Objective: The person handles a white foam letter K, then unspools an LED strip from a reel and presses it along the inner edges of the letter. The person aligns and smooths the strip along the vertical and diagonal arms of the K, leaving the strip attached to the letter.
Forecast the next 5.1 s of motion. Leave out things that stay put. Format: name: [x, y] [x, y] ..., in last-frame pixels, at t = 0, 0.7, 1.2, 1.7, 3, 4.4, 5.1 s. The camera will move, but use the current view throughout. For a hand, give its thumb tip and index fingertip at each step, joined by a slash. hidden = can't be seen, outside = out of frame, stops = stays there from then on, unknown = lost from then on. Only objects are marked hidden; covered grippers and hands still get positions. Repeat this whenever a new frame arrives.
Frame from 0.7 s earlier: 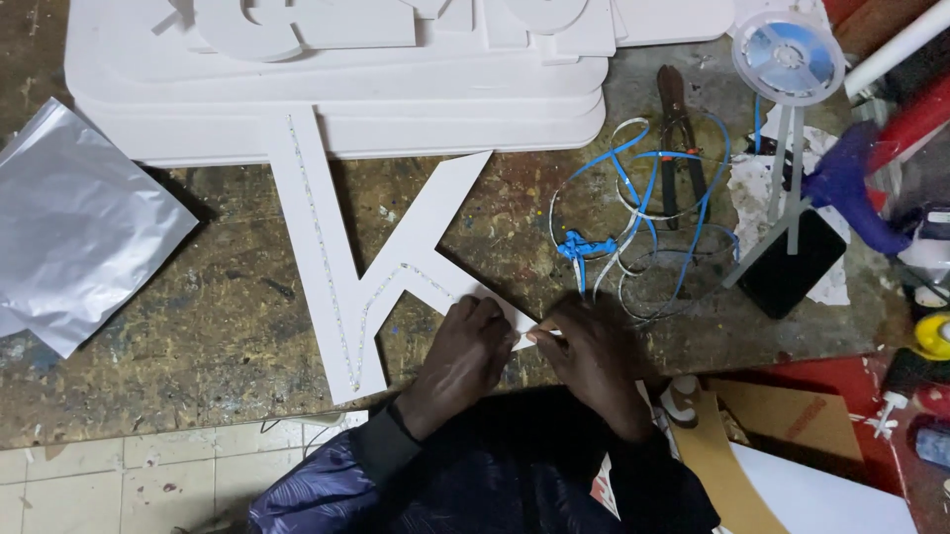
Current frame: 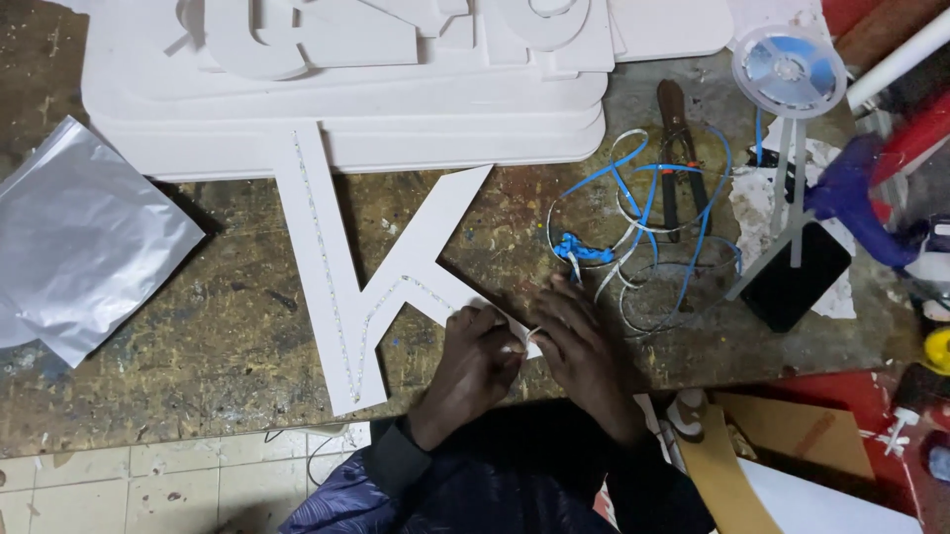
LED strip with blue backing: [612, 255] [597, 253] [602, 252] [581, 252] [560, 252] [512, 236] [516, 245]
left hand: [522, 359]/[516, 359] [496, 334]/[505, 312] [535, 302]/[541, 242] [489, 301]/[486, 246] [478, 280]/[460, 236] [402, 285]/[405, 279] [399, 294]/[403, 281]
right hand: [532, 334]/[533, 320] [516, 350]/[517, 336] [512, 347]/[517, 343] [518, 349]/[513, 343] [525, 360]/[508, 342] [489, 308]/[490, 307] [542, 306]/[540, 309]

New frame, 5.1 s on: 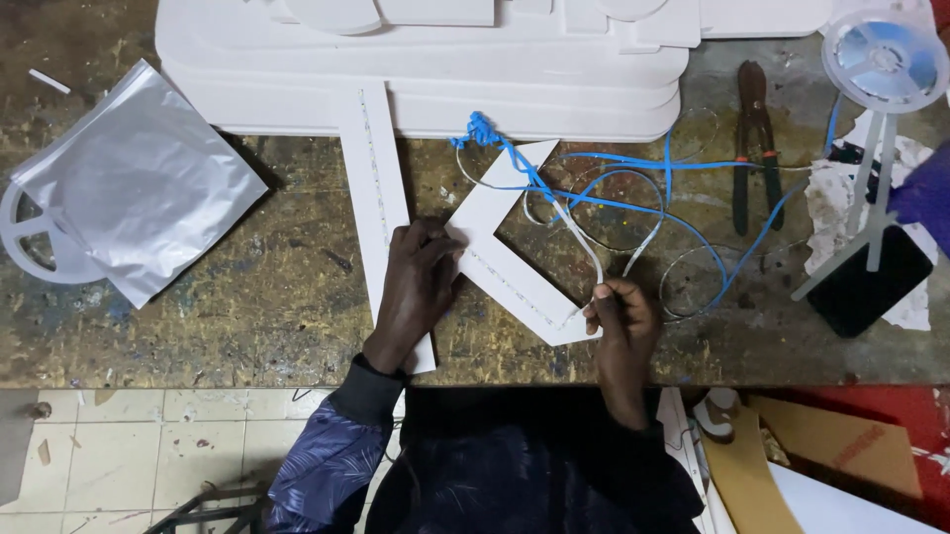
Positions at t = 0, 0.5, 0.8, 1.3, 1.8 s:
white foam letter K: [450, 254] [456, 265] [461, 266] [531, 296] [532, 295]
LED strip with blue backing: [579, 225] [608, 216] [613, 214] [663, 204] [664, 212]
left hand: [457, 265]/[463, 253] [450, 246]/[463, 224] [475, 271]/[467, 233] [532, 299]/[528, 269] [543, 295]/[526, 267]
right hand: [601, 290]/[598, 293] [630, 276]/[629, 278] [642, 271]/[641, 274] [691, 268]/[695, 267] [718, 272]/[714, 252]

